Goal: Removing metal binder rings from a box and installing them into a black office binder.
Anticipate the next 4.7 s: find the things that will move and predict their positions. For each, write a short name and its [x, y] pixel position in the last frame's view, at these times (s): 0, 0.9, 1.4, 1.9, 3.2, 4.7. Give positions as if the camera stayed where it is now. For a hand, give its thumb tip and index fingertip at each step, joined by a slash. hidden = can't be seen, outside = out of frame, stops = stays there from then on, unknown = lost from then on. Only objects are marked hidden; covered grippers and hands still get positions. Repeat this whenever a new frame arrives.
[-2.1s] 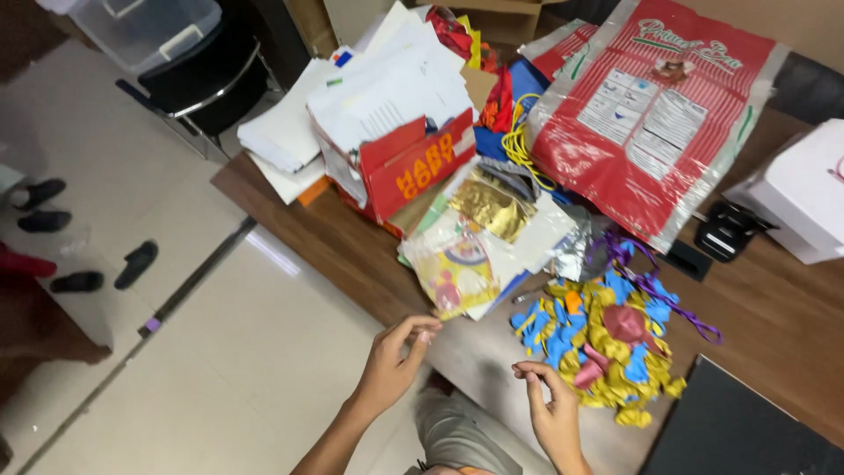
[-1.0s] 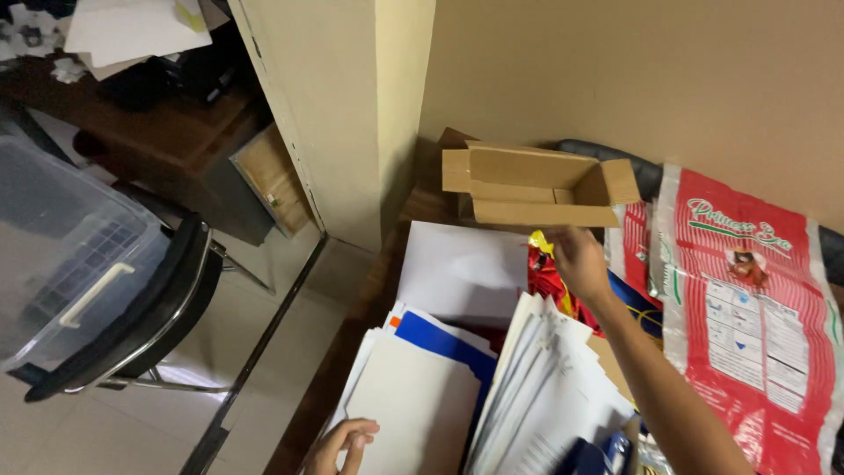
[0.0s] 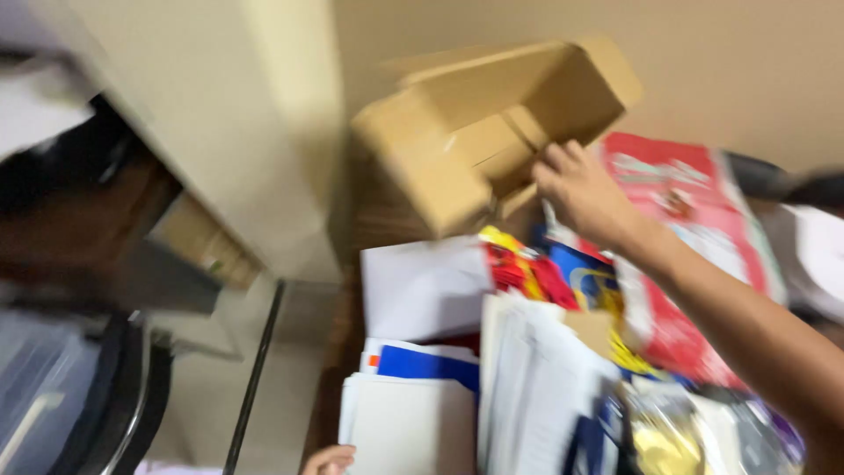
open cardboard box: [494, 132] outside outside outside outside outside
left hand: [321, 465]/[331, 459] outside outside outside outside outside
right hand: [552, 197]/[547, 187] outside outside outside outside outside

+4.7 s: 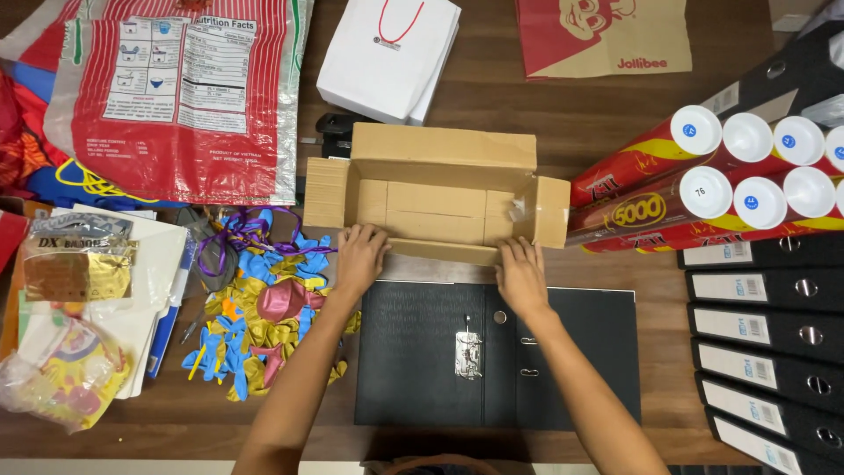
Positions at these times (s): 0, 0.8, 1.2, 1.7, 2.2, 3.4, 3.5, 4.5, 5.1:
black lever arch binder: [498, 356] [498, 356] [498, 356] [498, 356] [510, 345] [517, 361] [518, 356] [519, 358] [500, 366]
metal binder ring mechanism: [468, 354] [468, 354] [468, 354] [468, 354] [468, 354] [486, 390] [486, 385] [469, 435] [462, 432]
left hand: [387, 245]/[385, 237] [386, 249]/[391, 240] [384, 252]/[392, 243] [386, 284]/[390, 264] [438, 408]/[447, 352] [434, 413]/[453, 358] [435, 412]/[453, 358] [437, 409]/[454, 356] [395, 402]/[397, 382]
right hand: [500, 267]/[502, 241] [584, 189]/[586, 175] [589, 214]/[584, 181] [531, 249]/[529, 246] [495, 402]/[498, 376] [492, 404]/[489, 372] [493, 403]/[490, 372] [478, 454]/[481, 434] [468, 427]/[461, 420]

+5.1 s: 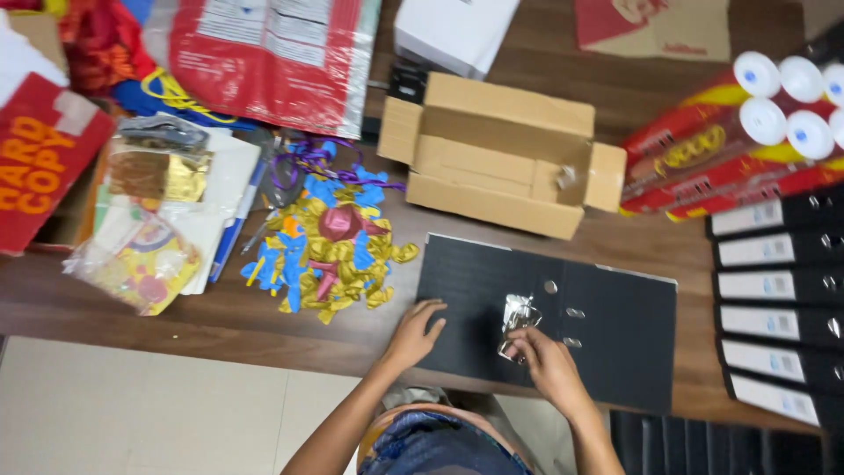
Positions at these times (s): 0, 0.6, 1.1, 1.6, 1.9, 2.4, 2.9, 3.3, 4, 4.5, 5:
black lever arch binder: [785, 402] [785, 402] [785, 402] [785, 402] [785, 402] [785, 402] [785, 402] [785, 402] [785, 402] [785, 402] outside
metal binder ring mechanism: [518, 336] [443, 172] [441, 113] [410, 130] [409, 137] [407, 134] [427, 127] stops
left hand: [443, 320]/[445, 303] [398, 166]/[398, 149] [409, 180]/[414, 160] [404, 172]/[413, 158] [408, 172]/[412, 158] [406, 180]/[411, 164] [433, 295]/[436, 278] [514, 303]/[523, 291] [694, 431]/[695, 420] outside outside
right hand: [520, 337]/[512, 334] [482, 212]/[483, 204] [454, 132]/[429, 126] [429, 156]/[414, 119] [420, 159]/[418, 120] [419, 152]/[412, 116] [524, 272]/[531, 248] [538, 361]/[539, 339] outside/[743, 456] outside/[785, 459] [823, 467]/[819, 452]

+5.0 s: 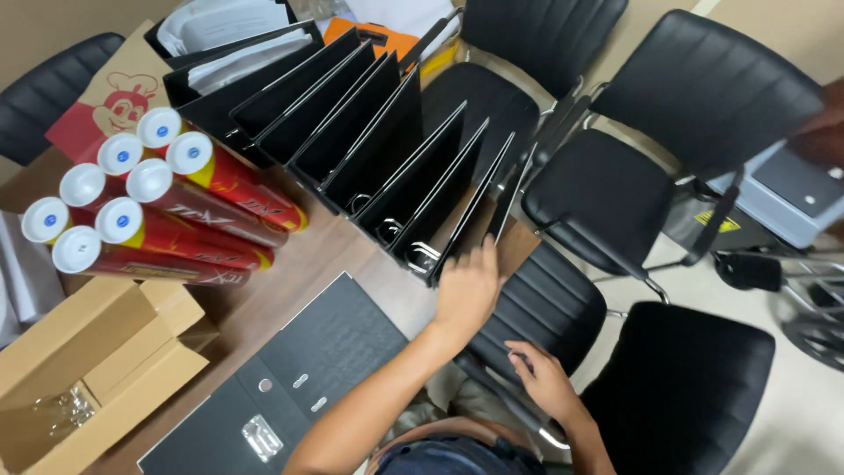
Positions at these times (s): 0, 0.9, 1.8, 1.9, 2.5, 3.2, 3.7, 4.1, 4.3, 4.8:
black lever arch binder: [481, 224] [430, 399] [280, 404] [289, 408] [321, 392] [334, 382] [315, 398] [318, 398] [317, 400] [311, 400]
metal binder ring mechanism: [425, 259] outside outside outside [260, 439] [279, 427] [246, 453] [259, 444] [261, 444] outside
left hand: [503, 283]/[487, 239] outside outside outside outside outside outside/[239, 454] outside/[248, 449] stops
right hand: [513, 357]/[509, 343] [514, 395]/[496, 381] [391, 447]/[390, 425] [399, 424]/[397, 401] [399, 363]/[402, 349] [408, 365]/[411, 334] [263, 471]/[253, 441] [270, 459]/[263, 432] [274, 455]/[263, 430] outside

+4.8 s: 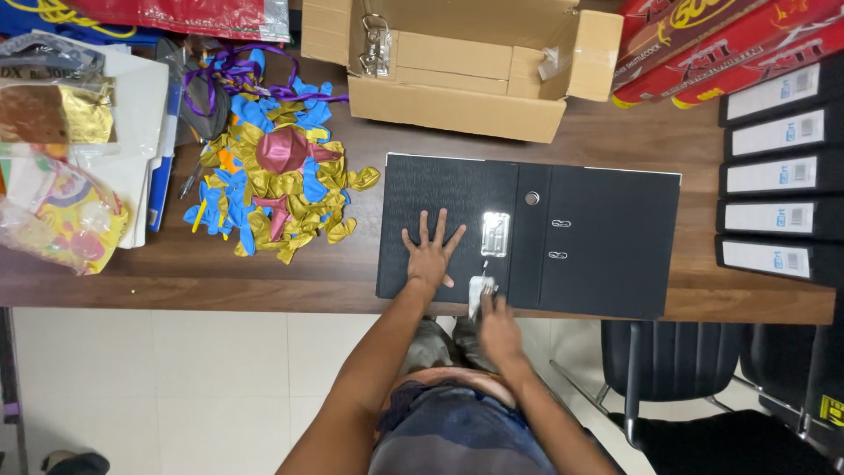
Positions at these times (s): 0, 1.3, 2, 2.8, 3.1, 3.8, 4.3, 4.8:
metal binder ring mechanism: [481, 294] [459, 278] [427, 45] [381, 52] [380, 51] [402, 19] stops
left hand: [450, 287]/[464, 225] [441, 273]/[473, 278] [361, 105]/[371, 69] [366, 97]/[375, 77] [365, 99]/[375, 79] [388, 235]/[384, 199] [394, 266]/[381, 223] [396, 266]/[384, 223]
right hand: [490, 320]/[488, 295] [478, 325]/[500, 257] [436, 71]/outside [394, 66]/[388, 14] [392, 67]/[390, 14] [597, 152]/[614, 134] [581, 259]/[619, 236] [586, 256]/[616, 234]

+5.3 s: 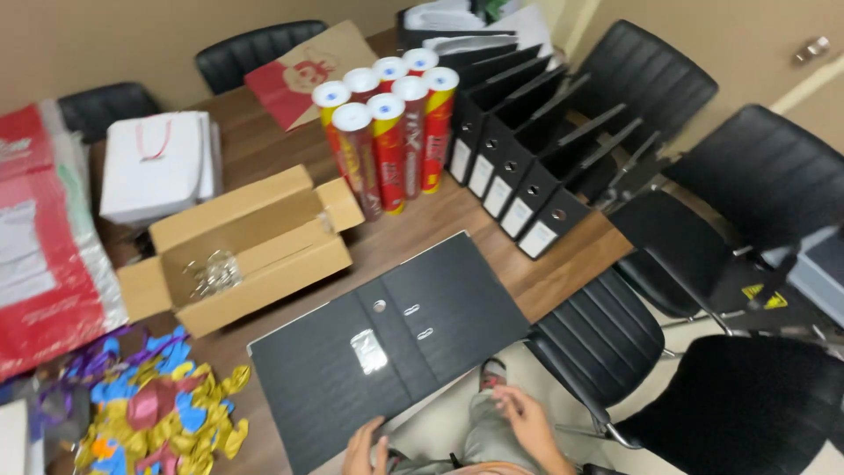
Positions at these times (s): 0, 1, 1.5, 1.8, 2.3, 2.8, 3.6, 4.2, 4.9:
black lever arch binder: [567, 211] [615, 217] [639, 331] [593, 311] [468, 341] [397, 322] [425, 331] [424, 334] [425, 325]
left hand: [383, 436]/[379, 419] [631, 207]/[636, 188] [629, 270]/[647, 254] [571, 277]/[583, 269] [416, 386]/[427, 387] [236, 451]/[262, 410] [310, 417]/[283, 397] [306, 422]/[288, 404] [378, 394]/[356, 336]
right hand: [503, 401]/[495, 394] [671, 253]/[663, 247] [691, 274]/[662, 282] [727, 304]/[700, 313] [591, 202]/[586, 220] [520, 202]/[517, 208] [549, 295]/[545, 299] [525, 304]/[525, 288] [405, 358]/[392, 328]

